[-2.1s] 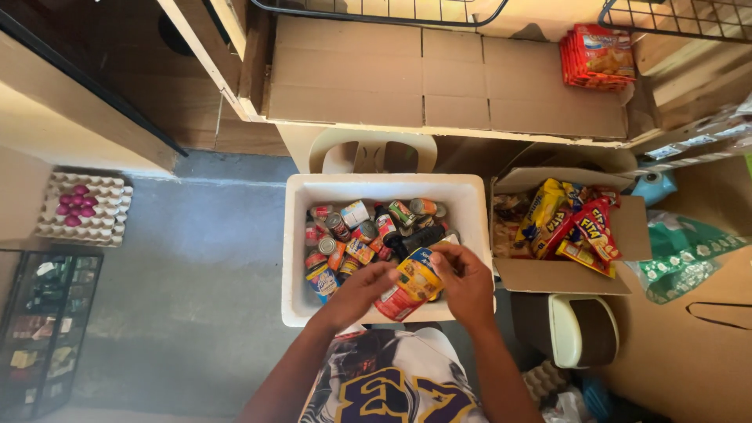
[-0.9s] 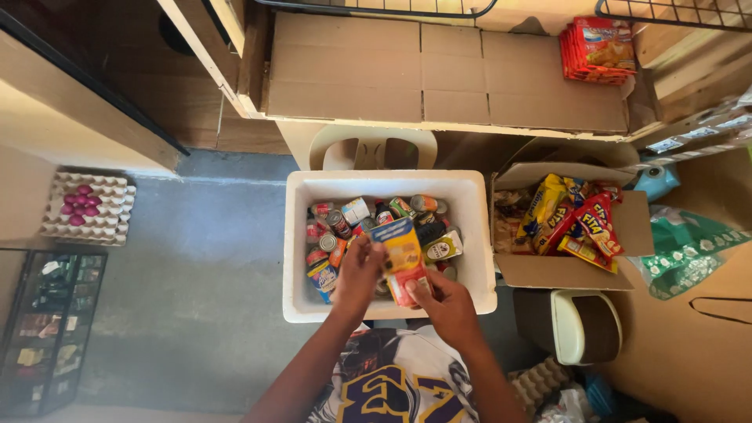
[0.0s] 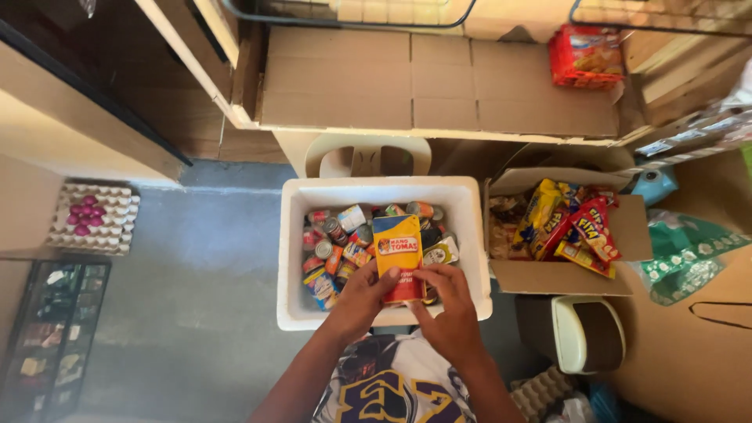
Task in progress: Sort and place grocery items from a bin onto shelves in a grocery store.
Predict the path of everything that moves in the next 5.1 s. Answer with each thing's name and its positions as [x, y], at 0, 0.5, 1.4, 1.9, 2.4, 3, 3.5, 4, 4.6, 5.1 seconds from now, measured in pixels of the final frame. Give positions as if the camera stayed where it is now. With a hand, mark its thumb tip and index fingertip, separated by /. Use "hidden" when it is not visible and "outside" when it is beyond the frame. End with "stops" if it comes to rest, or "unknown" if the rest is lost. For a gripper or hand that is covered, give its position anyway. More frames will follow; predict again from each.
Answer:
yellow and red Mang Tomas sauce pouch: [398, 258] [454, 244] [540, 228] [615, 133] outside outside outside outside outside outside
left hand: [395, 268]/[406, 264] [462, 276]/[455, 253] [558, 263]/[554, 240] [619, 163]/[600, 154] outside outside outside outside outside outside
right hand: [412, 302]/[418, 271] [467, 288]/[477, 249] [562, 260]/[554, 227] [629, 175]/[634, 145] outside outside outside outside outside outside

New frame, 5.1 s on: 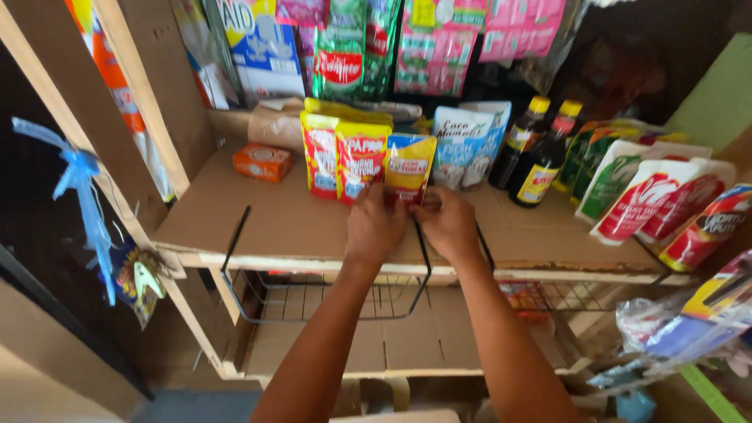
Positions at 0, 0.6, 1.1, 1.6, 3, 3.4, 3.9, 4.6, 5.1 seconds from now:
left hand: [399, 200]/[390, 193] [374, 279]/[373, 284] outside outside outside outside outside outside outside
right hand: [413, 209]/[420, 196] [410, 275]/[414, 272] outside outside outside outside outside outside outside

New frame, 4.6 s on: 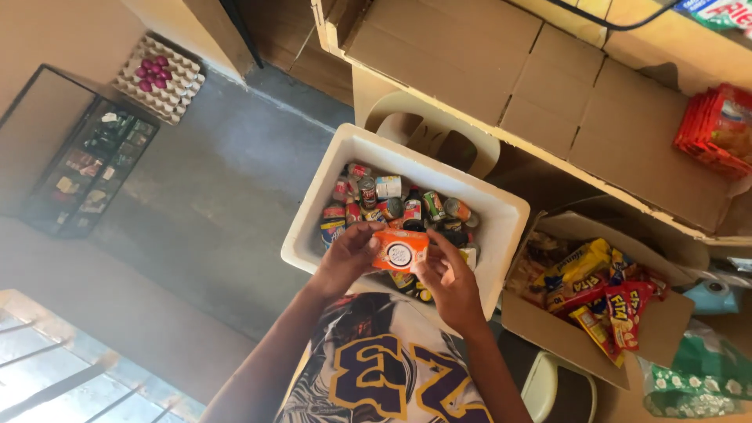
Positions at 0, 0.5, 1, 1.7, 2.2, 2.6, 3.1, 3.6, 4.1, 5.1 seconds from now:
orange kojic soap box: [399, 251] [400, 248] [399, 253] [405, 254] [409, 255] [413, 261] [411, 258] [403, 245] [410, 248] [402, 240]
left hand: [378, 241]/[383, 228] [378, 240]/[385, 222] [378, 256]/[384, 215] [387, 265]/[391, 223] [389, 270]/[397, 227] [387, 248]/[402, 235] [385, 244]/[397, 231] [391, 256]/[391, 220] [389, 246]/[390, 225] [376, 253]/[386, 218]
right hand: [419, 267]/[428, 233] [415, 276]/[412, 277] [404, 272]/[416, 239] [423, 278]/[425, 243] [423, 285]/[432, 238] [428, 284]/[433, 247] [427, 285]/[436, 238] [424, 262]/[430, 236] [438, 252]/[429, 242] [413, 268]/[432, 236]

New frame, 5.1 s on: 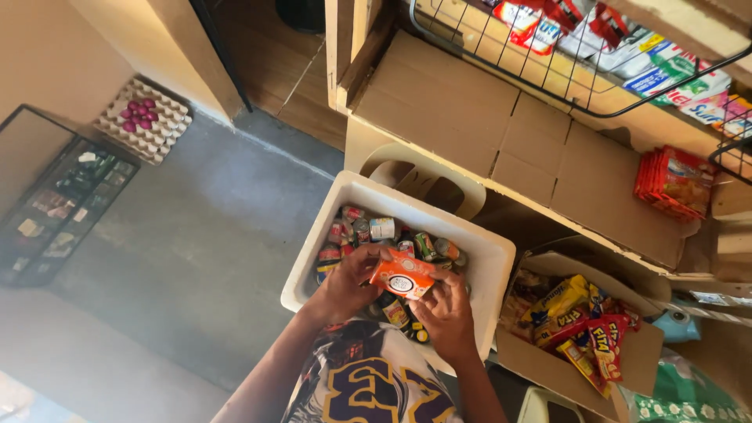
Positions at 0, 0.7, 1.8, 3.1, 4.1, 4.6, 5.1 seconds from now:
orange kojic soap box: [403, 276] [437, 176] outside outside hidden hidden hidden
left hand: [379, 289]/[389, 256] [401, 206]/[399, 117] outside outside outside [374, 224]/[375, 218] [353, 276]/[354, 274]
right hand: [414, 303]/[431, 272] [458, 227]/[497, 156] outside outside outside [428, 247]/[425, 243] [390, 286]/[390, 281]

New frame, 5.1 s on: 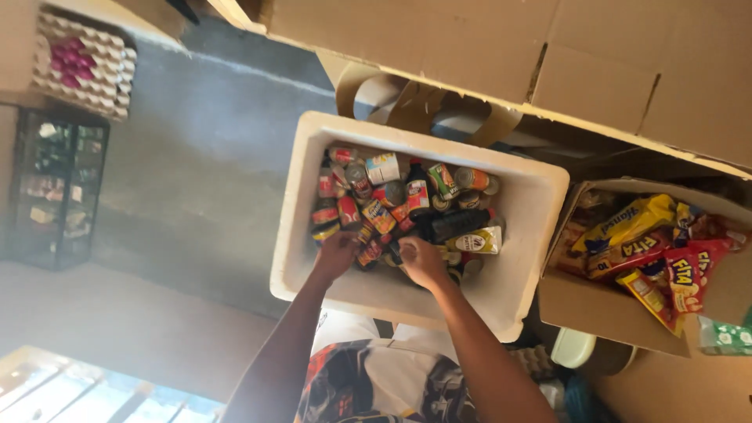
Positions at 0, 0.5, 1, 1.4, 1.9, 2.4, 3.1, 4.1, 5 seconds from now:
orange kojic soap box: [402, 215] [402, 215] [402, 215] [401, 216] [400, 218] [398, 229] [381, 282] outside [349, 404]
left hand: [355, 243]/[356, 238] [361, 228]/[360, 218] [353, 219]/[349, 205] [390, 223]/[390, 215] [395, 235]/[391, 229] [392, 224]/[390, 220] [368, 264]/[360, 236] [348, 351]/[359, 307] [345, 368]/[324, 295]
right hand: [402, 250]/[402, 242] [380, 235]/[377, 222] [371, 227]/[367, 221] [404, 227]/[406, 208] [392, 228]/[412, 208] [389, 237]/[407, 223] [387, 295]/[389, 244] [373, 397]/[387, 316] [413, 312]/[399, 284]

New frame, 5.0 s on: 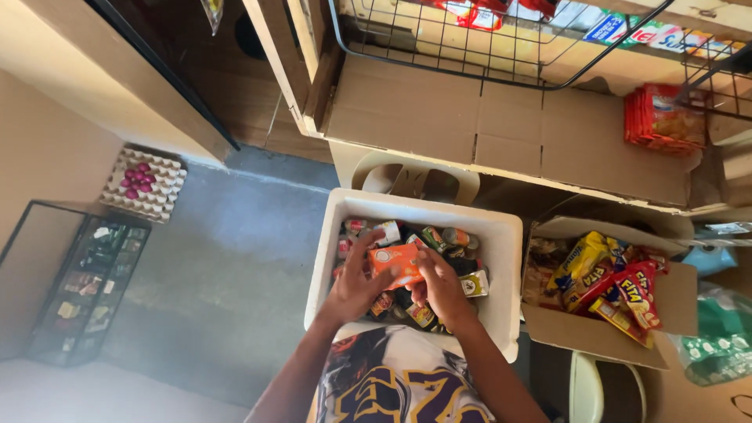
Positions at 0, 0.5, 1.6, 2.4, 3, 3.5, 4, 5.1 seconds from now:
orange kojic soap box: [396, 264] [390, 271] [379, 285] [401, 275] [393, 275] [395, 285] [389, 278] [392, 249]
left hand: [389, 264]/[375, 230] [364, 247]/[381, 262] [378, 290]/[385, 271] [380, 285]/[384, 254] [369, 276]/[374, 258] [373, 272]/[371, 267] [366, 298]/[376, 257] [375, 276]/[370, 221]
right hand: [424, 255]/[413, 253] [407, 278]/[408, 252] [394, 288]/[397, 260] [428, 266]/[417, 265] [416, 283]/[413, 271] [430, 279]/[421, 320] [404, 304]/[414, 265] [404, 280]/[421, 235]

